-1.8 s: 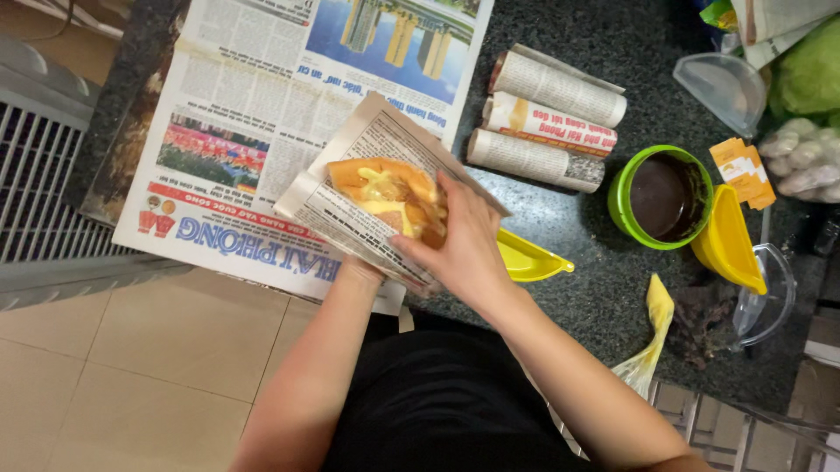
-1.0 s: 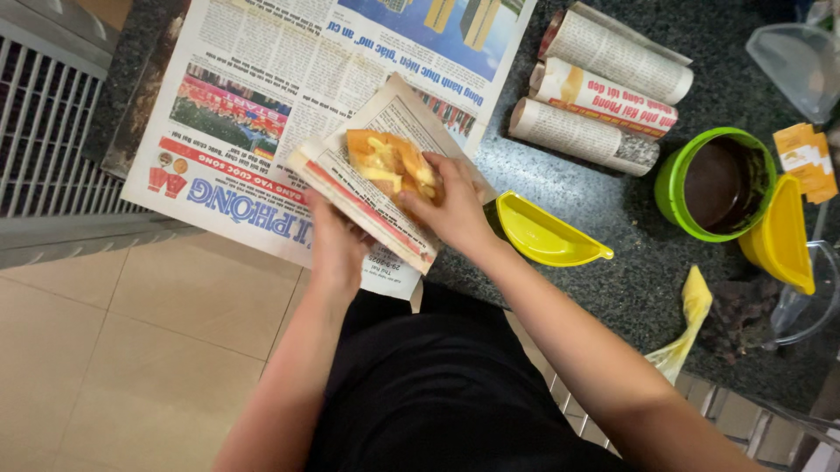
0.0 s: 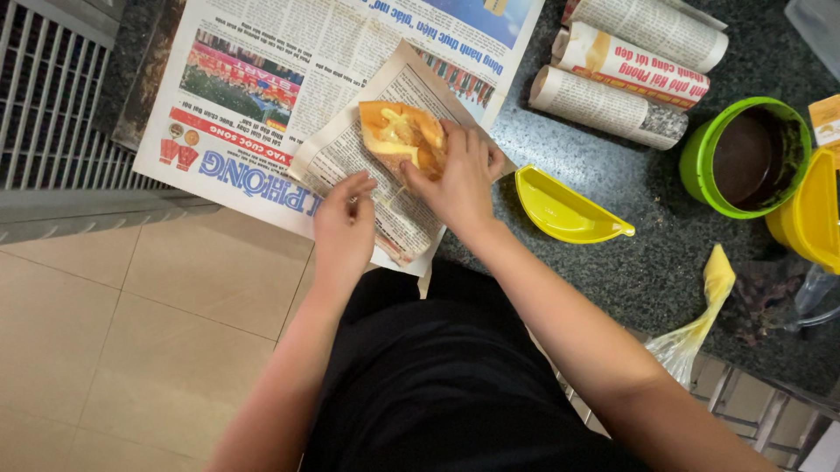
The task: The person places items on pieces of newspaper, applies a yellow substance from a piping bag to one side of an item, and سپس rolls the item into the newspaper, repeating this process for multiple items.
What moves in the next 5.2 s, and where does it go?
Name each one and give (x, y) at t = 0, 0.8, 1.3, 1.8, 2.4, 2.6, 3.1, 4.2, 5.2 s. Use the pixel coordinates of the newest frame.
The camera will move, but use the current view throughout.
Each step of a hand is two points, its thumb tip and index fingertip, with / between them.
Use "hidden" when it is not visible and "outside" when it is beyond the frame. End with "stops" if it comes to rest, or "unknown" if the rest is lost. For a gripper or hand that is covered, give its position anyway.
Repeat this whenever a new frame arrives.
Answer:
cream-filled sponge cake: (403, 140) (405, 140) (405, 141) (409, 139) (398, 142) (404, 137) (438, 122) (586, 278) (599, 233)
small newspaper piece: (394, 157) (396, 156) (401, 156) (401, 156) (401, 156) (401, 156) (383, 164) (453, 166) (453, 166)
yellow banana-shaped container: (568, 210) (568, 210) (568, 210) (568, 210) (568, 210) (568, 210) (568, 210) (568, 210) (545, 225)
left hand: (364, 199)/(365, 175) (380, 229)/(385, 195) (365, 212)/(383, 167) (397, 175)/(404, 172) (384, 185)/(396, 164) (388, 185)/(402, 157) (394, 187)/(392, 153) (580, 293)/(619, 257) (575, 254)/(602, 214)
right hand: (404, 170)/(444, 124) (405, 167)/(447, 121) (405, 167)/(447, 121) (414, 167)/(448, 124) (409, 195)/(433, 132) (418, 179)/(442, 125) (463, 138)/(457, 133) (617, 258)/(566, 257) (622, 258)/(608, 255)

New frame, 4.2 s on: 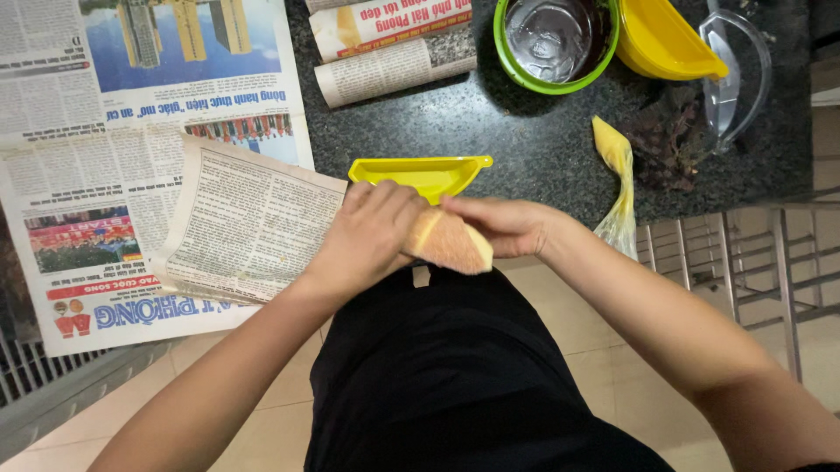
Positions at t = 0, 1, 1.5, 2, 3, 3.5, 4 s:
cream-filled sponge cake: (427, 233) (437, 178) (453, 179) (429, 186) (432, 195) stops
yellow banana-shaped container: (417, 177) (430, 186) (448, 183) (429, 191) (431, 202) stops
left hand: (419, 253)/(422, 203) (431, 209)/(427, 160) (438, 210)/(449, 151) (410, 227)/(415, 157) (420, 223)/(411, 175) (427, 235)/(420, 164) (466, 219)/(462, 175)
right hand: (444, 197)/(422, 217) (501, 174)/(494, 177) (465, 216)/(469, 152) (466, 209)/(454, 165) (459, 217)/(451, 173) (478, 225)/(469, 161) (480, 226)/(473, 177)

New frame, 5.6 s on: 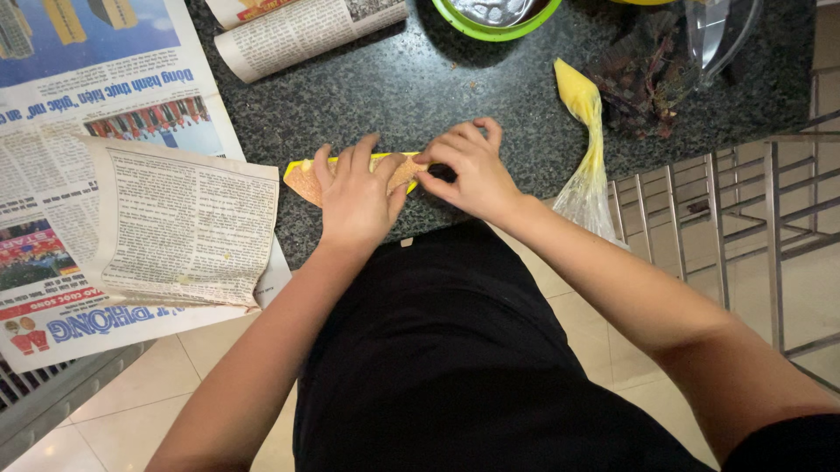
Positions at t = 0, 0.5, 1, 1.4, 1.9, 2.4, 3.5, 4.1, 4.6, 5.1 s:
cream-filled sponge cake: (357, 177) (355, 180) (360, 182) (364, 189) (369, 182) (386, 180) (389, 178) (388, 176) (369, 182) (364, 178)
yellow banana-shaped container: (358, 177) (357, 181) (361, 184) (365, 191) (371, 182) (387, 180) (392, 178) (389, 179) (369, 184) (364, 181)
left hand: (403, 188)/(399, 157) (405, 192)/(400, 157) (387, 210)/(373, 163) (340, 235)/(307, 164) (319, 231)/(287, 168) (327, 229)/(284, 165) (334, 226)/(292, 164) (353, 222)/(327, 175) (352, 226)/(332, 178) (354, 222)/(338, 170)
right hand: (418, 177)/(424, 165) (418, 184)/(420, 169) (408, 190)/(407, 169) (399, 204)/(385, 157) (325, 233)/(300, 183) (336, 224)/(326, 200) (347, 219)/(342, 197) (368, 212)/(358, 173) (383, 198)/(378, 161) (399, 188)/(399, 153)

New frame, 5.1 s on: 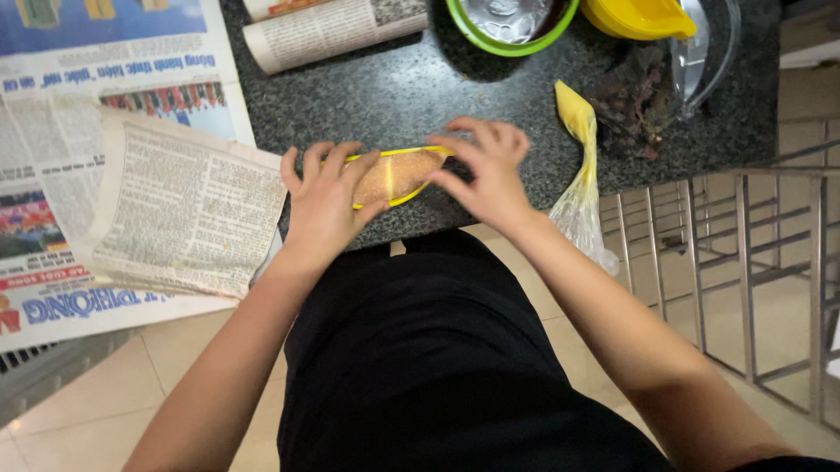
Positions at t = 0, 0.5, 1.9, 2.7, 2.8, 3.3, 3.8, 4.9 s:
cream-filled sponge cake: (383, 177) (344, 186) (351, 182) (351, 182) (351, 182) (351, 182) (360, 188) (361, 189)
yellow banana-shaped container: (383, 180) (346, 186) (360, 182) (360, 182) (360, 182) (360, 182) (364, 188) (363, 190)
clear plastic lid: (706, 52) (706, 52) (714, 31) (553, 48) (505, 76) (330, 189) (343, 190) (347, 185)
left hand: (384, 211)/(374, 159) (456, 184)/(465, 144) (629, 124)/(660, 90) (498, 84)/(515, 81) (449, 100)/(466, 95) (316, 224)/(314, 202) (323, 192)/(301, 187) (359, 214)/(337, 155)
right hand: (431, 180)/(434, 146) (617, 122)/(640, 96) (709, 103)/(716, 102) (588, 116)/(612, 119) (538, 125)/(566, 125) (373, 231)/(352, 157) (377, 226)/(338, 167) (361, 218)/(351, 161)

